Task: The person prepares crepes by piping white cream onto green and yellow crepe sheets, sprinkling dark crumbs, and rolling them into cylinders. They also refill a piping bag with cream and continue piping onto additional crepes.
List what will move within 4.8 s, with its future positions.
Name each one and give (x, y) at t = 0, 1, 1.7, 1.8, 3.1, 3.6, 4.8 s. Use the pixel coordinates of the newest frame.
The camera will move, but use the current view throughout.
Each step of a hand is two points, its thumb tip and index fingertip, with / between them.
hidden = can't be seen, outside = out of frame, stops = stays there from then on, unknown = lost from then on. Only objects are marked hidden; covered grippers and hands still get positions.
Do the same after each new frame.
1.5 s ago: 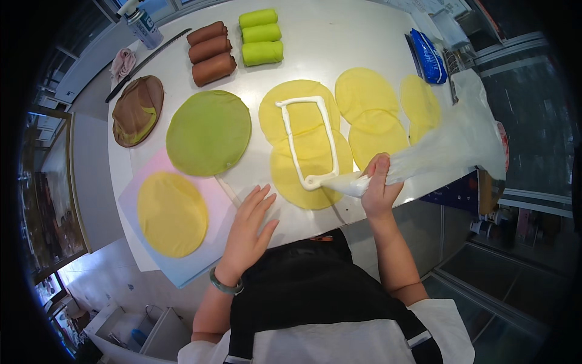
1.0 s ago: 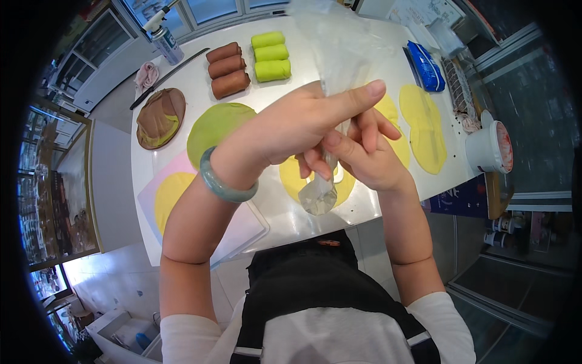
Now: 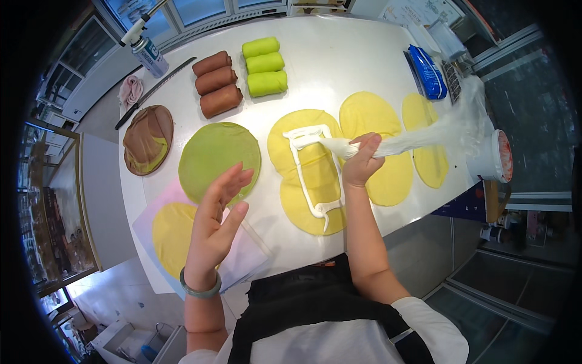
clear plastic piping bag: (405, 141) (310, 117) (415, 143) (418, 145) (146, 192) outside outside
left hand: (245, 203)/(239, 164) (348, 177)/(342, 148) (355, 160)/(342, 100) (337, 161)/(323, 104) (196, 257)/(194, 226) outside outside
right hand: (374, 134)/(355, 150) (310, 175)/(312, 173) (354, 153)/(340, 171) (361, 154)/(346, 171) (247, 256)/(246, 241) outside outside

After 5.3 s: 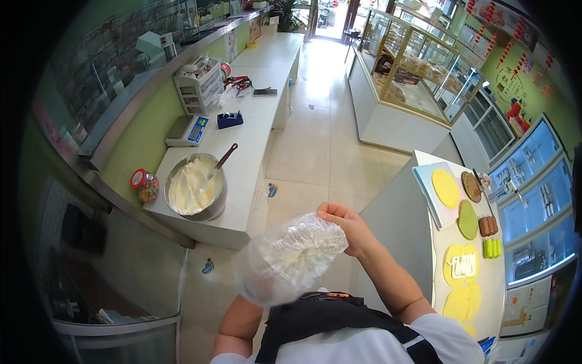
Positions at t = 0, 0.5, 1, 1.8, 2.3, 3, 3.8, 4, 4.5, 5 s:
clear plastic piping bag: (293, 255) (316, 230) (295, 204) (268, 252) (172, 274) (185, 244) (175, 200) (170, 198) (165, 195) (163, 218)
spatula with dark red handle: (217, 167) (217, 167) (217, 167) (217, 167) (217, 167) (221, 190) (198, 188) (200, 192) (191, 180) (202, 159)
left hand: (298, 238)/(308, 224) (325, 231)/(327, 212) (312, 210)/(309, 190) (264, 243)/(251, 221) (181, 263)/(167, 247) (197, 236)/(192, 225) (189, 204)/(178, 193) (183, 196)/(175, 187) (184, 190)/(169, 178) (174, 218)/(167, 210)
right hand: (317, 214)/(314, 220) (330, 202)/(325, 189) (288, 278)/(283, 271) (269, 229)/(256, 235) (237, 155)/(227, 151) (226, 182)/(234, 180) (226, 190)/(205, 182) (231, 185)/(210, 181) (213, 173)/(195, 171) (226, 159)/(218, 157)

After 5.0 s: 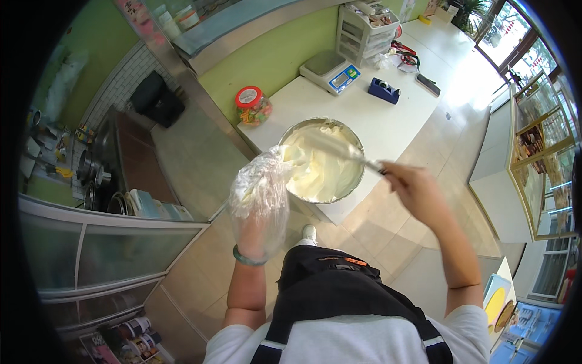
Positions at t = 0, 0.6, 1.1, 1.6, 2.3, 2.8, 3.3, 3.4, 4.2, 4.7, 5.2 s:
clear plastic piping bag: (260, 187) (235, 192) (233, 205) (253, 192) (218, 216) (216, 212) (265, 182) (265, 182) (206, 218) (198, 237) (243, 220)
spatula with dark red handle: (355, 157) (344, 160) (321, 170) (301, 174) (333, 166) (322, 178) (307, 204) (314, 207) (309, 146) (319, 168) (319, 170)
left hand: (275, 197)/(269, 177) (256, 184)/(223, 163) (253, 214)/(220, 192) (274, 206)/(253, 179) (232, 201)/(211, 189) (242, 199)/(214, 186) (300, 186)/(263, 160) (298, 185)/(262, 162) (236, 221)/(194, 206) (226, 230)/(185, 219) (258, 211)/(229, 192)
right hand: (384, 182)/(375, 170) (384, 165)/(370, 153) (336, 170)/(335, 171) (351, 199)/(328, 173) (351, 169)/(354, 169) (339, 180)/(333, 185) (343, 228)/(317, 200) (356, 228)/(330, 205) (328, 147)/(319, 144) (333, 166)/(333, 168) (336, 169)/(335, 169)

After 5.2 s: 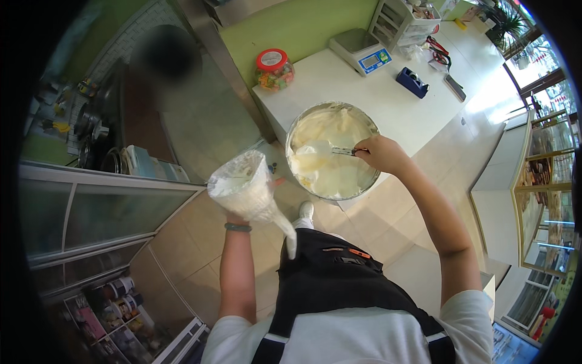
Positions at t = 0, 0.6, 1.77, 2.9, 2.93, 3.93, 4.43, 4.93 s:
clear plastic piping bag: (247, 191) (286, 163) (271, 148) (285, 182) (287, 183) (369, 189) (385, 187) (412, 165)
spatula with dark red handle: (340, 151) (352, 146) (404, 174) stops
left hand: (265, 184)/(237, 159) (292, 178)/(276, 149) (306, 150)/(242, 119) (261, 202)/(255, 208) (259, 202)/(253, 208) (420, 131)/(431, 121) (431, 149)/(437, 150) (489, 148)/(472, 158)
right hand: (359, 154)/(356, 153) (367, 151)/(367, 153) (431, 196)/(422, 179) (383, 198)/(367, 136) (389, 210)/(371, 128) (372, 161)/(355, 131) (373, 173)/(356, 148) (382, 140)/(360, 115)

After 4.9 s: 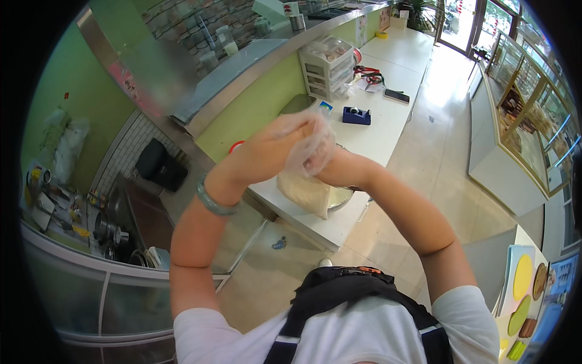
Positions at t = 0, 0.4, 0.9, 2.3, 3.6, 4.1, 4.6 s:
clear plastic piping bag: (306, 173) (307, 146) (328, 108) (364, 166) hidden hidden hidden
left hand: (321, 131)/(326, 143) (308, 115)/(324, 102) (328, 132)/(327, 104) (340, 208)/(352, 146) (495, 339)/(503, 346) unknown
right hand: (290, 170)/(278, 163) (284, 156)/(275, 148) (315, 95)/(302, 93) (352, 150)/(344, 155) unknown

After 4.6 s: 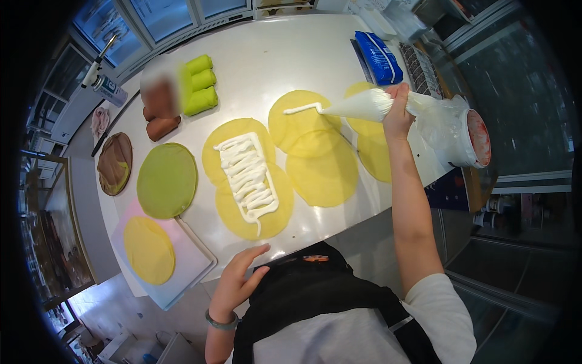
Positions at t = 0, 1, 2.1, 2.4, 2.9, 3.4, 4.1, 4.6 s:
clear plastic piping bag: (387, 106) (346, 104) (329, 194) (321, 180) (358, 117) (370, 133) (382, 164) (392, 171)
left hand: (267, 270)/(266, 248) (262, 275)/(261, 254) (406, 125)/(352, 188) (430, 150)/(407, 152) (234, 209)/(231, 169) (236, 236)/(242, 207) (251, 244)/(258, 219) (258, 248)/(266, 224)
right hand: (403, 82)/(390, 96) (362, 78)/(351, 94) (305, 192)/(290, 181) (288, 181)/(285, 178) (375, 106)/(362, 108) (390, 116)/(374, 126) (404, 142)/(385, 151) (406, 144)/(390, 153)

